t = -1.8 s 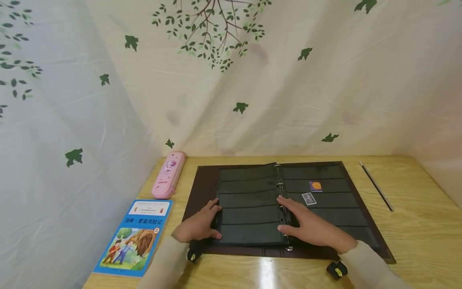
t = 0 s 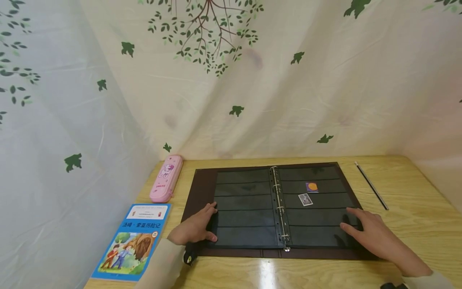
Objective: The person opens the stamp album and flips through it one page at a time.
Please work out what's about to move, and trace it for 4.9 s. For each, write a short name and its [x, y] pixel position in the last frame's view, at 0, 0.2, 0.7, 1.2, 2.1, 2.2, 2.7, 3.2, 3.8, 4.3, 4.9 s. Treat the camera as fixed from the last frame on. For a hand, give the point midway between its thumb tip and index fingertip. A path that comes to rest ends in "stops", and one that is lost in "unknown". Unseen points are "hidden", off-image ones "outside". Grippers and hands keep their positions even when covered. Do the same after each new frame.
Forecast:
black album page with two stamps: [320, 205] [320, 205] [320, 203] [317, 201] [304, 196] [300, 194] [275, 186] [251, 193] [254, 202] [254, 202] hidden
left hand: [219, 224] [219, 224] [219, 223] [219, 224] [219, 224] [219, 224] [218, 224] [215, 209] [229, 215] [231, 216] unknown
right hand: [343, 215] [343, 215] [345, 213] [337, 209] [324, 187] [320, 184] [289, 201] [275, 223] [272, 229] [283, 215] unknown

